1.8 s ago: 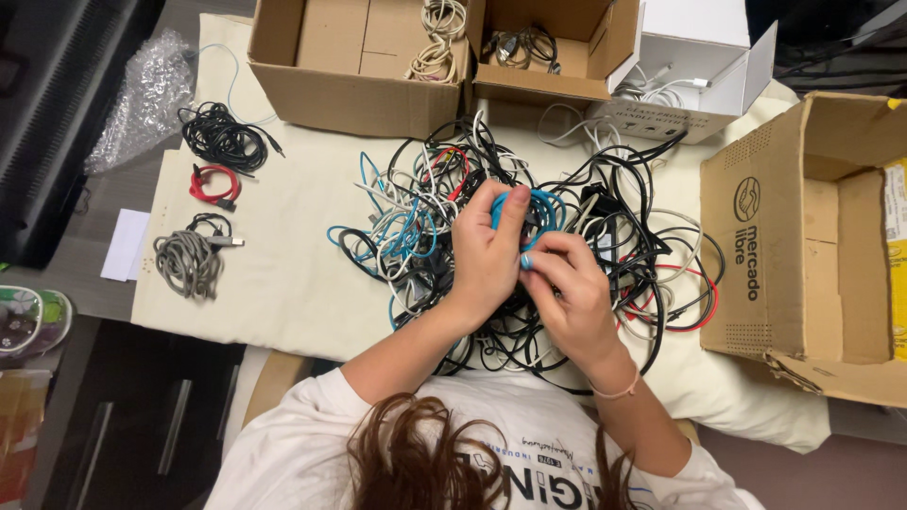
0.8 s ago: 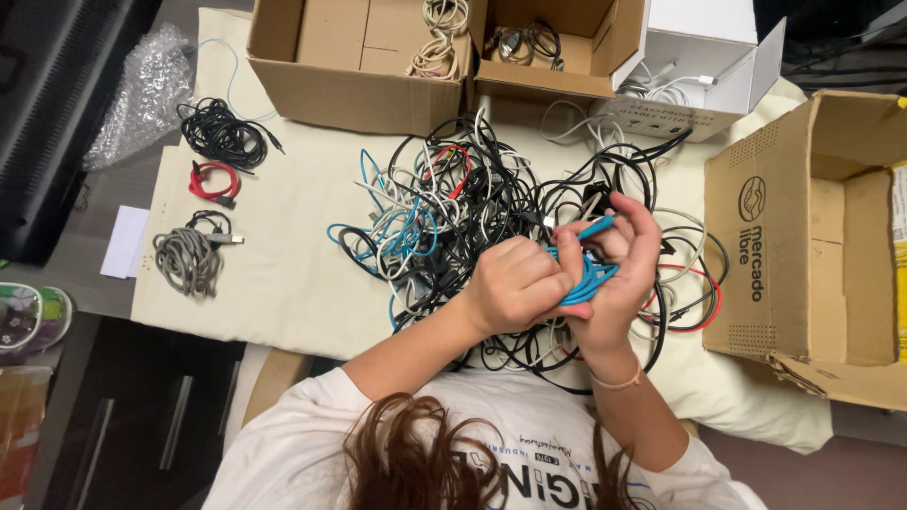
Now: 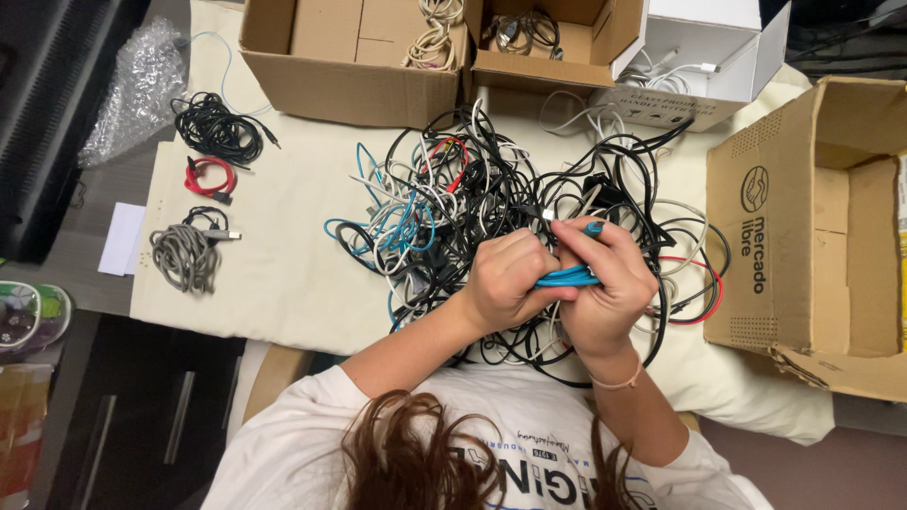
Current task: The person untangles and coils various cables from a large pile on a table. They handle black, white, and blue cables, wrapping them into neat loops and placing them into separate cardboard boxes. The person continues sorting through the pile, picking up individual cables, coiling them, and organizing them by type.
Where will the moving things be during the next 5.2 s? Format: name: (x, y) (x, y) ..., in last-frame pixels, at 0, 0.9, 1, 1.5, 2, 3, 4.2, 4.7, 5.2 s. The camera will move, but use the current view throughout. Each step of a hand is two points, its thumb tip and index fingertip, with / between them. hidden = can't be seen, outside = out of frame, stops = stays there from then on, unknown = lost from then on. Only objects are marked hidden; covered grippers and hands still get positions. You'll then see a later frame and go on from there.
blue cable: (568, 276) (566, 259) (534, 245) (521, 232) (528, 227) (514, 270) (524, 246) (532, 225) (493, 193)
left hand: (577, 294)/(560, 274) (554, 257)/(551, 259) (528, 229)/(529, 243) (517, 194)/(518, 209) (520, 192)/(524, 200) (503, 211)/(513, 234) (516, 197)/(517, 214) (525, 190)/(522, 204) (465, 154)/(468, 172)
right hand: (557, 228)/(557, 226) (587, 291)/(612, 168) (636, 269)/(661, 161) (668, 223)/(714, 208) (544, 239)/(547, 226) (598, 233)/(601, 233) (554, 249)/(523, 226) (527, 237)/(528, 215) (598, 231)/(587, 237)

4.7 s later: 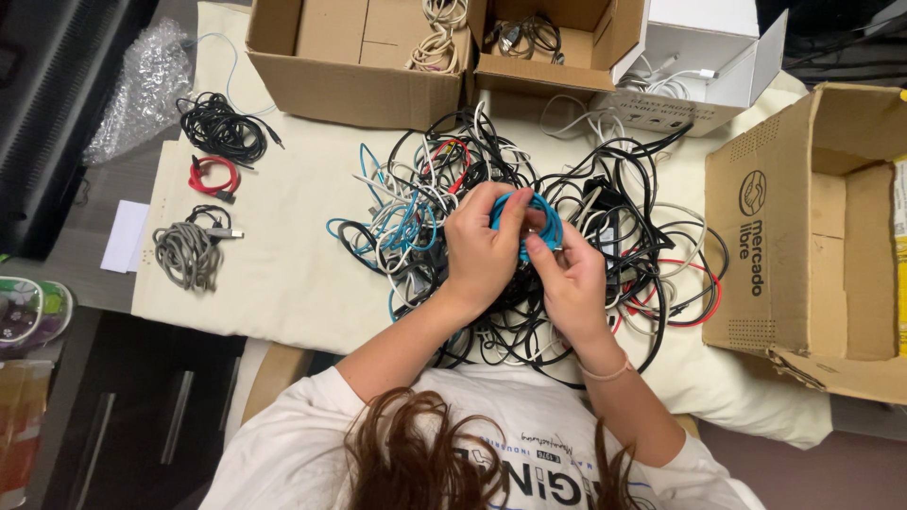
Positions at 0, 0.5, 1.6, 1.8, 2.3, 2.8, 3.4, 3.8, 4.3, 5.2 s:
blue cable: (533, 224) (495, 193) (547, 218) (545, 205) (475, 155) (530, 179) (564, 198) (568, 200) (535, 163) (566, 15)
left hand: (527, 189)/(524, 203) (469, 153)/(470, 171) (535, 175)/(536, 189) (530, 175)/(529, 191) (422, 121)/(450, 147) (489, 152)/(501, 169) (542, 184)/(532, 181) (545, 209)/(549, 196) (521, 155)/(518, 148) (504, 183)/(486, 135)
right hand: (528, 236)/(529, 214) (598, 230)/(588, 237) (544, 224)/(538, 239) (549, 213)/(532, 217) (530, 242)/(528, 239) (560, 196)/(562, 185) (541, 213)/(545, 211) (564, 215)/(566, 193) (554, 187)/(550, 178) outside

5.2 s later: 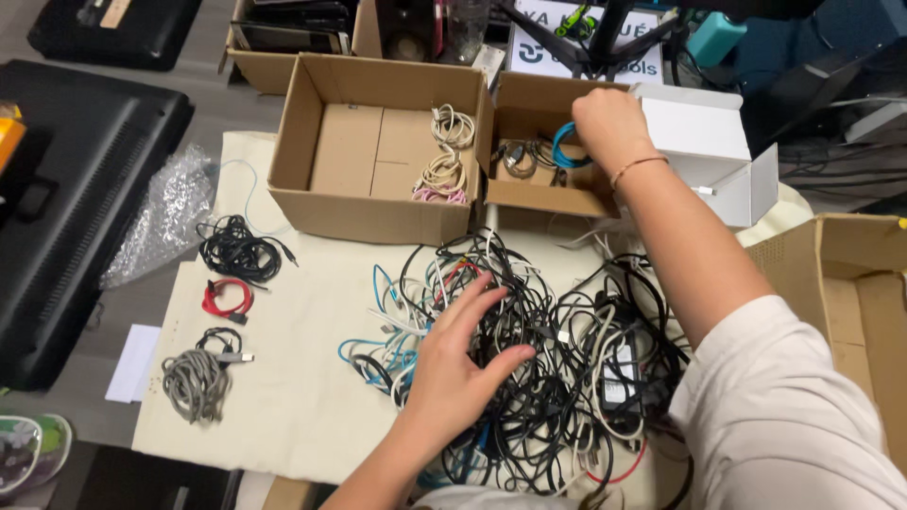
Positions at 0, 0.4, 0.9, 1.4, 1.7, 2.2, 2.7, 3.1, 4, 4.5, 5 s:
blue cable: (570, 146) (561, 177) (579, 182) stops
black USB cable: hidden hidden hidden hidden (552, 329) (588, 327) (546, 396) (540, 386) (519, 361) (575, 397) (543, 357)
left hand: (531, 350)/(508, 293) (515, 344)/(502, 299) (494, 354)/(492, 321) (501, 388)/(496, 361) (498, 390)/(490, 363) (530, 368)/(523, 330) (565, 391)/(581, 409) (536, 376)/(568, 370) (530, 353)/(552, 379) (583, 372)/(563, 400) (576, 394)/(594, 444)
right hand: (598, 125)/(592, 129) (571, 154)/(571, 161) (587, 231)/(569, 212) (539, 353)/(541, 339) (558, 342)/(564, 326) (598, 336)/(602, 315) (594, 453)/(613, 386) (548, 397)/(542, 408) (550, 353)/(539, 360) (579, 404)/(574, 394) (568, 384)/(550, 405)

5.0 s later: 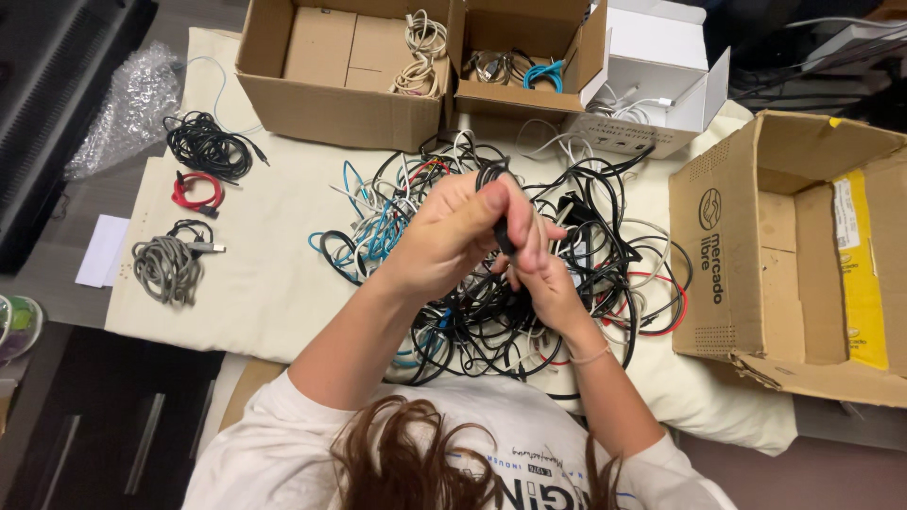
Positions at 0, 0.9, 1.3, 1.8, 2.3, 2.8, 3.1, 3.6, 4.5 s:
black USB cable: (497, 205) (552, 268) (471, 185) (516, 281) (474, 173) (536, 252) (490, 216) (551, 273) (529, 279)
left hand: (514, 185)/(530, 240) (558, 248)/(525, 308) (489, 171)/(504, 212) (542, 272)/(496, 314) (477, 168)/(481, 243) (547, 243)/(504, 283) (495, 210)/(495, 265) (570, 288)/(534, 321) (565, 307)/(540, 327)
right hand: (524, 253)/(507, 279) (568, 261)/(572, 256) (494, 269)/(495, 275) (535, 260)/(549, 244) (513, 254)/(501, 272) (600, 265)/(603, 255) (558, 254)/(555, 266) (556, 300)/(560, 255) (545, 281)/(551, 268)

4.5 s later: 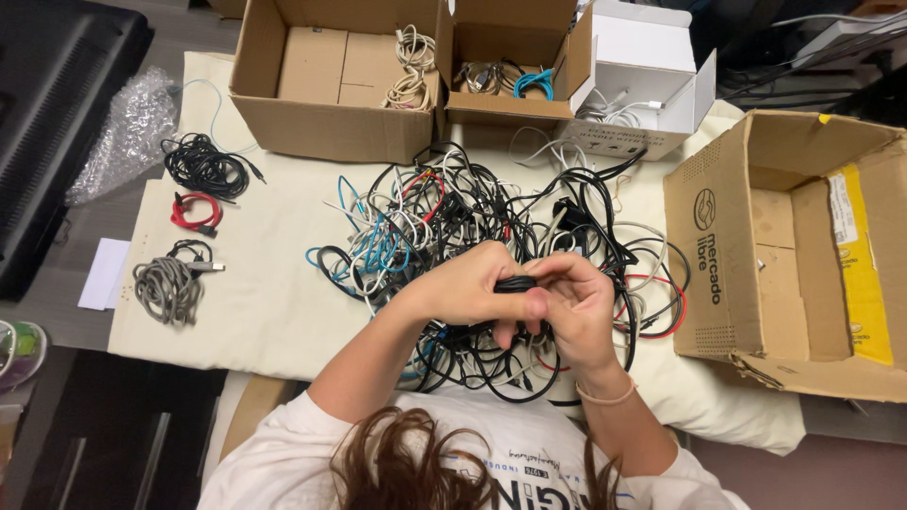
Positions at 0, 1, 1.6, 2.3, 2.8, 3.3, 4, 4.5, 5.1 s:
black USB cable: (516, 286) (494, 246) (503, 234) (514, 241) (520, 235) (505, 232) (486, 218) (509, 238) (521, 241)
left hand: (550, 314)/(527, 334) (469, 176)/(498, 221) (495, 235)/(497, 216) (508, 240)/(510, 220) (514, 232)/(510, 209) (499, 232)/(502, 219) (462, 201)/(474, 191) (492, 227)/(500, 210) (507, 239)/(512, 216)
right hand: (533, 288)/(538, 275) (496, 266)/(504, 248) (535, 256)/(534, 242) (543, 245)/(541, 236) (523, 256)/(519, 254) (530, 261)/(535, 224) (564, 244)/(562, 238) (537, 248)/(523, 242) (536, 292)/(523, 273)

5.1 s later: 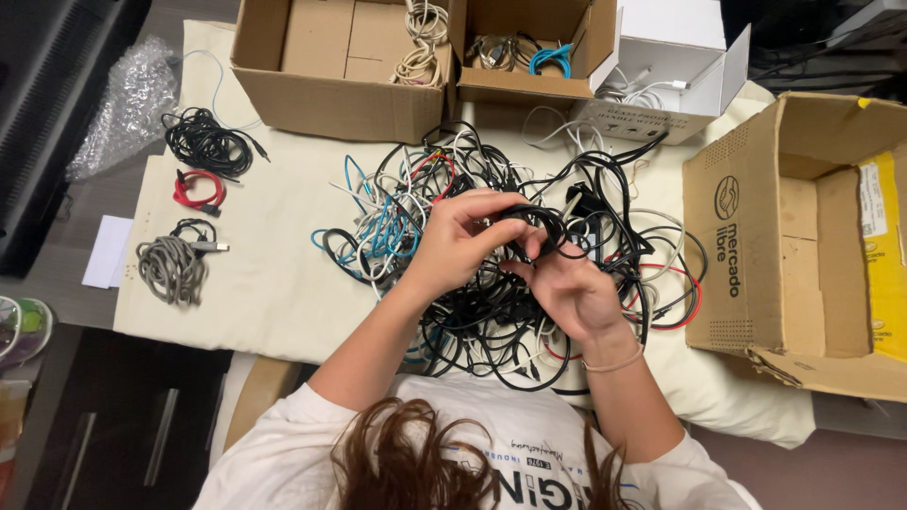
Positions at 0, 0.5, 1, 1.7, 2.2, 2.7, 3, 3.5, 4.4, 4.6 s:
black USB cable: (537, 227) (541, 230) (532, 234) (515, 220) (489, 203) (498, 212) (468, 217) (369, 63) (369, 71) (369, 74)
left hand: (523, 224)/(529, 201) (526, 227)/(528, 207) (519, 230)/(519, 207) (502, 214)/(498, 192) (463, 186)/(472, 179) (484, 216)/(485, 223) (456, 210)/(462, 210) (382, 64)/(369, 61) (400, 57)/(386, 49) (471, 186)/(479, 165)
right hand: (550, 280)/(536, 260) (536, 240)/(531, 240) (518, 252)/(523, 257) (534, 241)/(526, 247) (520, 227)/(508, 217) (492, 214)/(495, 205) (484, 206)/(480, 183) (534, 212)/(530, 190) (551, 219)/(546, 199) (540, 233)/(538, 212)

